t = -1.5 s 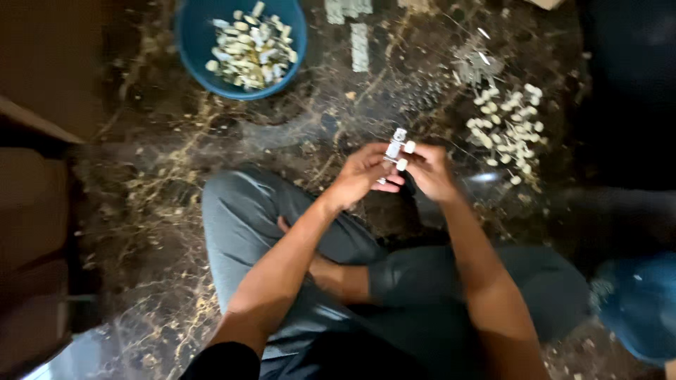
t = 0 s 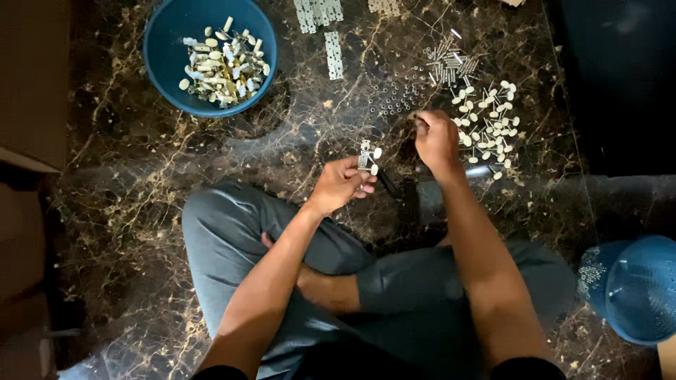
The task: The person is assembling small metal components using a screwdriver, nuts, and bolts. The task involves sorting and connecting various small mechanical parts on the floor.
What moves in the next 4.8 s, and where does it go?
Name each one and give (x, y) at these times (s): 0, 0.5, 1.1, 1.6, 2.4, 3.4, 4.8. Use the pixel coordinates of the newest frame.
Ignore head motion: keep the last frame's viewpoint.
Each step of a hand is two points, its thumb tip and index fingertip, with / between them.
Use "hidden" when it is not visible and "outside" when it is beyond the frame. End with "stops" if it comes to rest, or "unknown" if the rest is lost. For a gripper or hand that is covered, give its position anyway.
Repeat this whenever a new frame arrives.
metal tuner plate with white knobs: (364, 158) (364, 156) (359, 152) (352, 152) (352, 154) (349, 158) (344, 152)
black-handled screwdriver: (387, 183) (387, 183) (387, 183) hidden hidden hidden (374, 166)
small metal nut: hidden (411, 120) (403, 126) (349, 156) (347, 154) (347, 159) hidden
left hand: (365, 174)/(368, 162) (363, 170)/(362, 160) (359, 166)/(355, 155) (354, 161)/(355, 147) (353, 165)/(356, 160) (347, 165)/(346, 150) (348, 161)/(350, 154)
right hand: (417, 123)/(416, 117) (411, 120)/(410, 114) (401, 125)/(402, 121) (355, 153)/(348, 153) (350, 154)/(346, 153) (351, 155)/(348, 153) (377, 174)/(380, 163)

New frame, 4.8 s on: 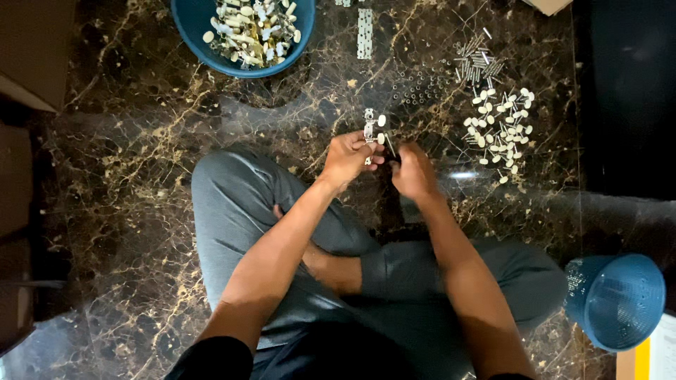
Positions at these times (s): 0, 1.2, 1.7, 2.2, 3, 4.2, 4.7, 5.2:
left hand: (373, 144)/(374, 137) (373, 145)/(373, 137) (367, 146)/(365, 132) (363, 149)/(361, 125) stops

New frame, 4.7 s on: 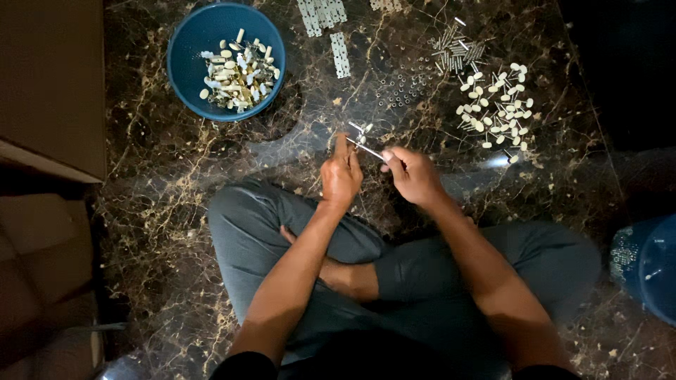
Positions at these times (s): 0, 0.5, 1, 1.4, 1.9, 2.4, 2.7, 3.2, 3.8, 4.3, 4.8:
black-handled screwdriver: (379, 156) (380, 159) (381, 158) (380, 161) (380, 160) (377, 161) (376, 161) (407, 162) (402, 167) stops
left hand: (352, 158)/(345, 136) (351, 157)/(343, 136) (355, 159)/(347, 138) (353, 159)/(347, 139) (355, 161)/(348, 137) (354, 160)/(348, 137) (355, 160)/(349, 138) (350, 149)/(339, 131) (354, 141)/(356, 136) (352, 141)/(358, 143) (358, 142)/(365, 144)
right hand: (388, 156)/(380, 159) (380, 172)/(390, 155) (387, 158)/(385, 159) (384, 162)/(381, 170) (384, 161)/(380, 161) (375, 167)/(374, 160) (379, 165)/(374, 170) (401, 166)/(405, 163) (398, 173)/(401, 168) (395, 173)/(404, 155) (552, 102)/(536, 96)

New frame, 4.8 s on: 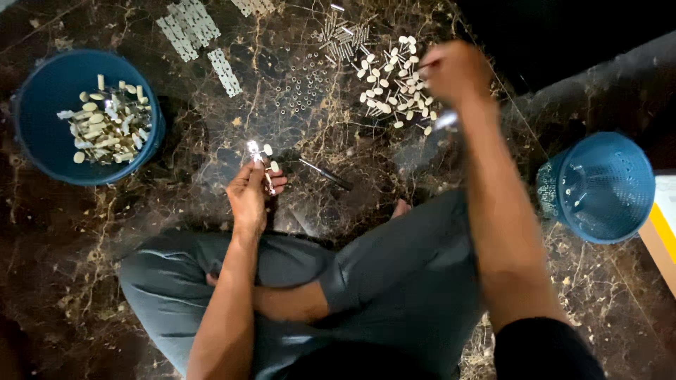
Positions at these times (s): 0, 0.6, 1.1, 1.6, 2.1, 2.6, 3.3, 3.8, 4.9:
metal tuner plate with white knobs: (261, 167) (268, 165) (268, 164) (270, 165) (279, 165) stops
tuning peg with white knob: hidden hidden hidden (398, 80) (294, 182) (294, 186) (291, 188) (289, 191) (297, 183)
left hand: (259, 164)/(269, 163) (266, 168)/(274, 158) (254, 168)/(270, 154) (260, 168)/(274, 153) (281, 177)/(282, 159) (282, 177)/(283, 157) (281, 180)/(279, 159) (279, 181)/(277, 163) (284, 179)/(281, 159)
right hand: (432, 73)/(416, 71) (414, 84)/(409, 90) (406, 90)/(411, 89) (400, 80)/(404, 76) (297, 177)/(286, 177) (293, 183)/(284, 183) (290, 192)/(282, 183) (291, 187)/(281, 188) (300, 175)/(305, 190)

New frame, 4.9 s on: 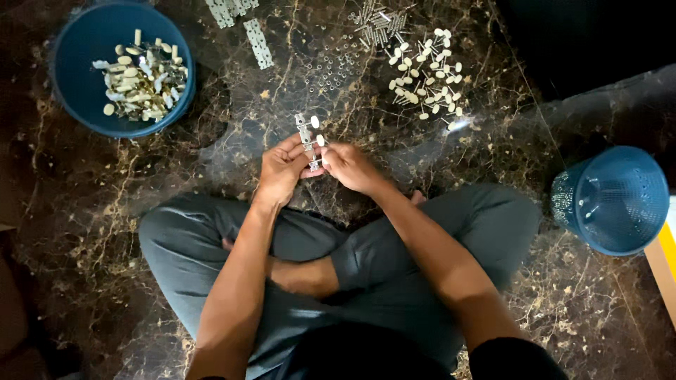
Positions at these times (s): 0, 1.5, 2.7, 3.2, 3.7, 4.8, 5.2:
metal tuner plate with white knobs: (306, 141) (298, 136) (296, 131) (300, 138) (309, 138) (312, 144) (308, 148)
small metal post: hidden hidden (347, 146) (319, 160) (321, 164) hidden hidden
left hand: (313, 152)/(311, 133) (305, 145)/(299, 131) (304, 147)/(306, 136) (312, 156)/(294, 134) (320, 169)/(309, 130) (324, 175)/(318, 154) (322, 181)/(318, 156)
right hand: (326, 152)/(329, 167) (420, 89)/(420, 82) (347, 149)/(343, 141) (328, 157)/(325, 149) (321, 162)/(315, 152) (315, 169)/(317, 158) (315, 168)/(313, 160)

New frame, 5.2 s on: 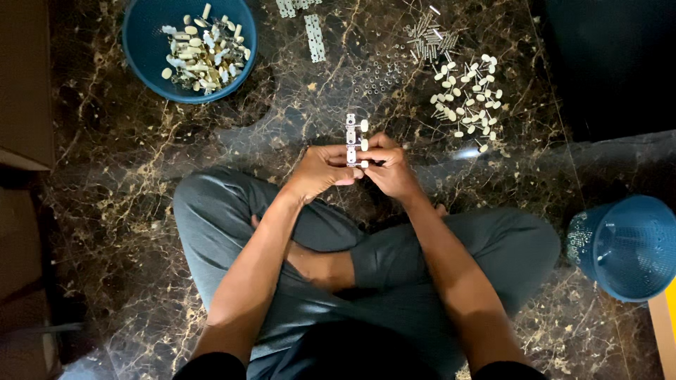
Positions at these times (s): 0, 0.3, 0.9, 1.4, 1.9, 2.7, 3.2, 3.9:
metal tuner plate with white knobs: (351, 141) (353, 139) (343, 127) (329, 114) (328, 114) (338, 122) stops
tuning peg with white knob: (363, 164) (364, 161) (355, 148) (343, 131) (342, 132) hidden hidden hidden
small metal nut: hidden hidden hidden (353, 80) (350, 77) (343, 139) stops
left hand: (360, 175)/(359, 150) (361, 171)/(362, 147) (346, 158)/(350, 136) (337, 140)/(336, 123) (336, 141)/(337, 123) (347, 148)/(344, 132) stops
right hand: (353, 162)/(353, 154) (357, 158)/(354, 151) (384, 123)/(380, 118) (356, 76)/(355, 75) (354, 77)/(352, 74) (345, 138)/(343, 135) (343, 141)/(340, 137) (341, 143)/(340, 139)

